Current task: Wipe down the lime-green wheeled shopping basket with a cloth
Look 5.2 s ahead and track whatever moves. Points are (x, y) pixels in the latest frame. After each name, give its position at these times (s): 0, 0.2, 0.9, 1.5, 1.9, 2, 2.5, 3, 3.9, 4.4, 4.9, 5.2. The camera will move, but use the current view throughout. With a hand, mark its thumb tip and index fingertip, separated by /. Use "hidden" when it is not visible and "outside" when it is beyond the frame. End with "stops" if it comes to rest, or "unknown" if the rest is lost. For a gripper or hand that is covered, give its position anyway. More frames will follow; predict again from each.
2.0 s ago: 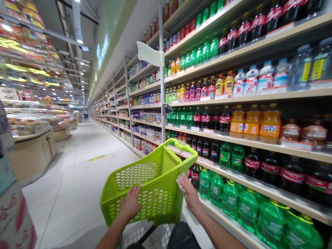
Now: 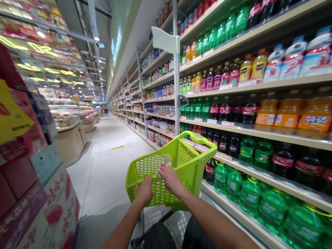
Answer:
small white patterned cloth: (162, 170) (170, 168) (208, 148) (210, 149) (197, 153) (195, 153) (203, 151) (197, 156) (211, 145) (206, 147) (198, 152) (166, 171)
left hand: (144, 191)/(151, 177) (144, 192)/(151, 178) (144, 193)/(150, 178) (144, 193)/(150, 178) (145, 194)/(151, 179) (145, 194)/(151, 178) (148, 195)/(154, 178) (150, 195)/(157, 178) (148, 194)/(155, 178) (148, 196)/(156, 178) (149, 196)/(157, 178) (157, 185)/(159, 171)
right hand: (161, 177)/(157, 175) (170, 173)/(167, 171) (205, 150)/(204, 151) (209, 154)/(204, 151) (198, 155)/(194, 151) (194, 159)/(190, 153) (200, 154)/(197, 153) (200, 158)/(195, 154) (208, 149)/(204, 149) (202, 152)/(198, 151) (197, 156)/(192, 154) (170, 176)/(165, 165)

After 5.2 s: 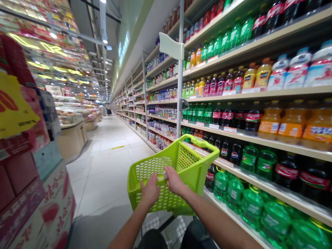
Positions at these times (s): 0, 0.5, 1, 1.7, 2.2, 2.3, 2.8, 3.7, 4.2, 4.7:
lime-green wheeled shopping basket: (170, 176) (171, 173) (171, 176) (169, 177) (168, 175) (167, 174) (168, 170) stops
small white patterned cloth: (165, 174) (159, 181) (148, 185) (151, 184) (154, 196) (147, 198) (147, 187) (155, 184) (156, 209) (162, 219)
left hand: (156, 188)/(158, 174) (153, 184)/(159, 177) (140, 187)/(147, 182) (146, 189)/(147, 185) (148, 198)/(154, 193) (145, 198)/(151, 193) (146, 190)/(152, 185) (152, 191)/(157, 184) (156, 200)/(162, 200) (147, 206)/(147, 201)
right hand: (169, 179)/(164, 168) (183, 178)/(177, 170) (184, 183)/(176, 172) (183, 184)/(175, 171) (174, 185)/(169, 176) (174, 184)/(169, 176) (178, 187)/(174, 180) (186, 180)/(185, 173) (156, 217)/(152, 201) (160, 215)/(155, 216)

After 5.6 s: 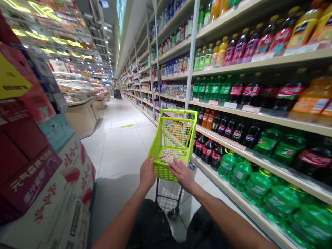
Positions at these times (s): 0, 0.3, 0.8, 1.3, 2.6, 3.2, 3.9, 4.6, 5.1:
lime-green wheeled shopping basket: (173, 147) (173, 147) (175, 146) (176, 146) (176, 149) (176, 152) (171, 154) stops
small white patterned cloth: (173, 163) (174, 182) (169, 171) (179, 162) (197, 159) (202, 172) (196, 153) (188, 150) (198, 153)
left hand: (153, 172)/(156, 160) (150, 172)/(158, 160) (157, 169)/(164, 161) (158, 170)/(166, 161) (167, 171)/(173, 166) (176, 167)/(182, 155) (157, 159)/(165, 147) (155, 162)/(164, 149) (152, 158)/(157, 145)
right hand: (174, 173)/(169, 169) (169, 187)/(166, 186) (166, 182)/(161, 179) (181, 178)/(174, 174) (199, 166)/(193, 159) (207, 173)/(199, 163) (195, 160)/(190, 151) (189, 155)/(185, 148) unknown

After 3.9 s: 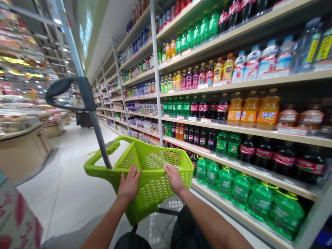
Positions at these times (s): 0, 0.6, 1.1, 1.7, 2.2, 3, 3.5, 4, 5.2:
lime-green wheeled shopping basket: (147, 174) (148, 175) (146, 176) (149, 175) (148, 173) (146, 176) (145, 171) (142, 173) (140, 168)
small white patterned cloth: (170, 167) (162, 166) (171, 167) (181, 167) (151, 170) (93, 125) (121, 139) (154, 168) (160, 164)
left hand: (131, 185)/(140, 169) (129, 188)/(138, 171) (124, 185)/(130, 169) (131, 188)/(133, 170) (126, 190)/(133, 172) (91, 188)/(97, 168) (94, 185)/(100, 168) (119, 180)/(126, 169) (130, 180)/(134, 165)
right hand: (170, 174)/(164, 167) (163, 171)/(159, 165) unknown

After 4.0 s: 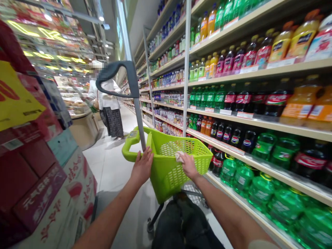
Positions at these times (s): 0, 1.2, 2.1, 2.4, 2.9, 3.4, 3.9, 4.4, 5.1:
small white patterned cloth: (179, 157) (185, 154) (208, 156) (166, 156) (153, 187) (166, 175) (176, 163) (188, 160) (195, 174)
left hand: (150, 162)/(154, 153) (158, 164)/(161, 151) (157, 165)/(162, 153) (146, 163)/(151, 151) (127, 166)/(131, 150) (152, 178)/(156, 164) (166, 176)/(170, 164) (177, 176)/(181, 164) (189, 175)/(192, 164)
right hand: (181, 160)/(175, 153) (190, 159)/(184, 153) (209, 160)/(203, 154) (171, 160)/(164, 152) (154, 188)/(148, 186) (170, 176)/(163, 171) (181, 169)/(175, 162) (194, 167)/(188, 160) (199, 175)/(193, 170)

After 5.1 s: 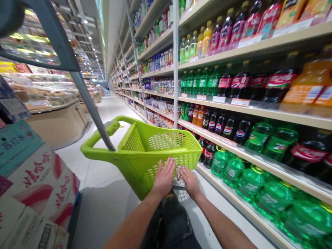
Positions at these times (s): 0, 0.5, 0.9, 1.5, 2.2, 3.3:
small white patterned cloth: (180, 172) (195, 166) (194, 171) (175, 157) (156, 179) (112, 154)
left hand: (171, 175)/(176, 162) (175, 176)/(180, 163) (167, 176)/(173, 162) (153, 179)/(158, 165) (143, 183)/(147, 168) (97, 176)/(97, 155)
right hand: (184, 173)/(178, 168) (201, 170)/(195, 161) (200, 172)/(194, 165) (182, 165)/(175, 157) (162, 178)/(153, 173) (118, 154)/(113, 146)

